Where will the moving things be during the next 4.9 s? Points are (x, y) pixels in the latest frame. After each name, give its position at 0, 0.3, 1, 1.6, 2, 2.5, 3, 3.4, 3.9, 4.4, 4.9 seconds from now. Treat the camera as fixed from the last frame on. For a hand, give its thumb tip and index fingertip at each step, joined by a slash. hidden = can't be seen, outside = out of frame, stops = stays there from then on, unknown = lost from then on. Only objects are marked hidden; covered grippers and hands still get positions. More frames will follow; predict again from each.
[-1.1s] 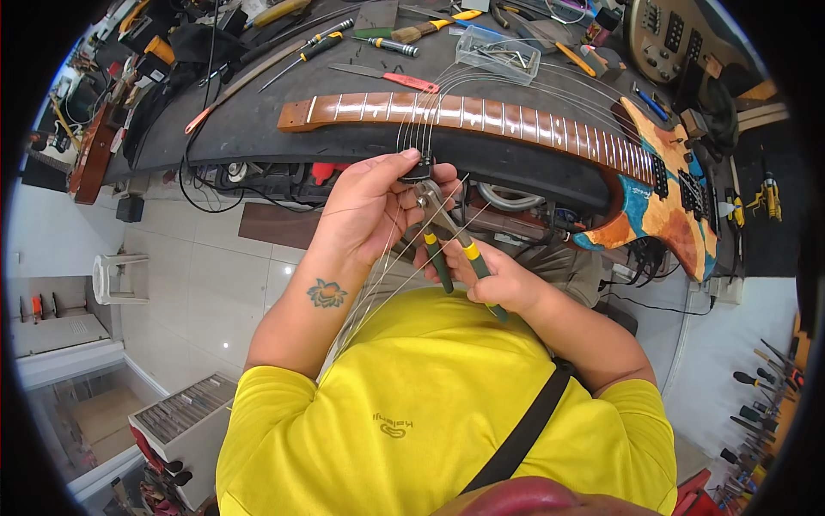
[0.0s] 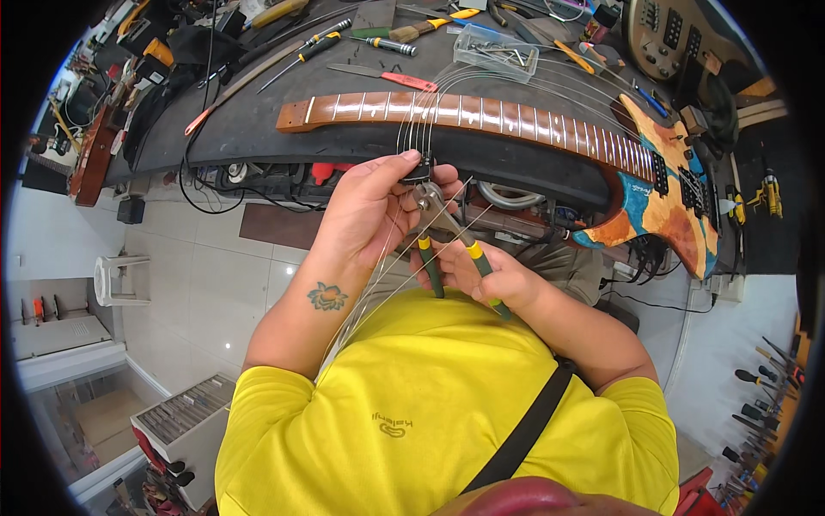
cutting pliers with green and yellow handles: (441, 224) (437, 223) (439, 225) (438, 221) (436, 218) (426, 234) (458, 204) (457, 201) (455, 203) (448, 210) (449, 214)
black guitar headpiece with strings: (416, 170) (414, 170) (424, 156) (425, 166) (416, 164) (392, 139) (427, 126) (445, 133) (445, 136) (442, 144) (444, 147)
left hand: (403, 148)/(431, 161) (401, 147)/(429, 159) (401, 134)/(437, 139) (399, 144)/(431, 147) (389, 142)/(423, 144) (371, 119)/(393, 122) (408, 105)/(415, 107) (422, 113)/(436, 112) (423, 117)/(426, 118) (427, 123)/(424, 124) (427, 125)/(421, 127)
right hand: (475, 290)/(414, 241) (472, 291)/(411, 240) (478, 294)/(413, 244) (477, 290)/(412, 239) (463, 279)/(419, 247) (466, 291)/(407, 249) (492, 275)/(426, 232) (489, 272)/(428, 225) (484, 275)/(429, 224) (484, 282)/(426, 220) (479, 278)/(430, 237)

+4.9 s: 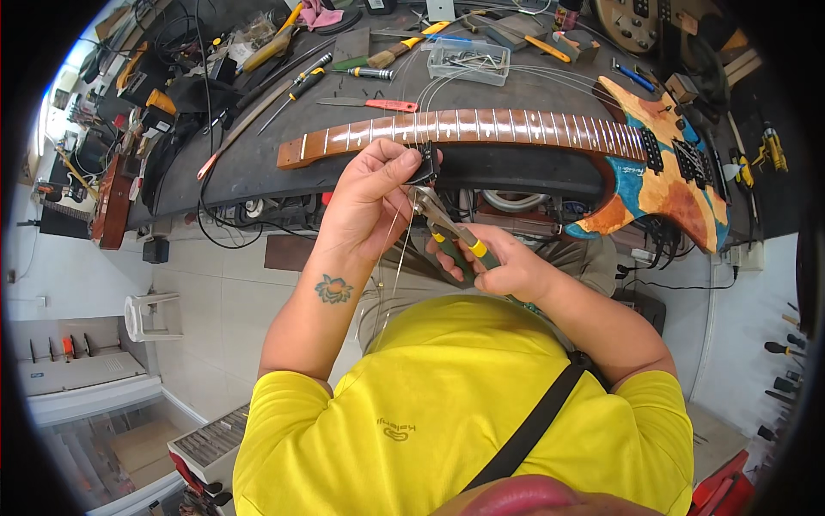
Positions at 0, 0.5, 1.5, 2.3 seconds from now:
left hand: (405, 146)/(402, 149) (398, 145)/(397, 149) (400, 154)/(416, 151) (393, 159)/(411, 158)

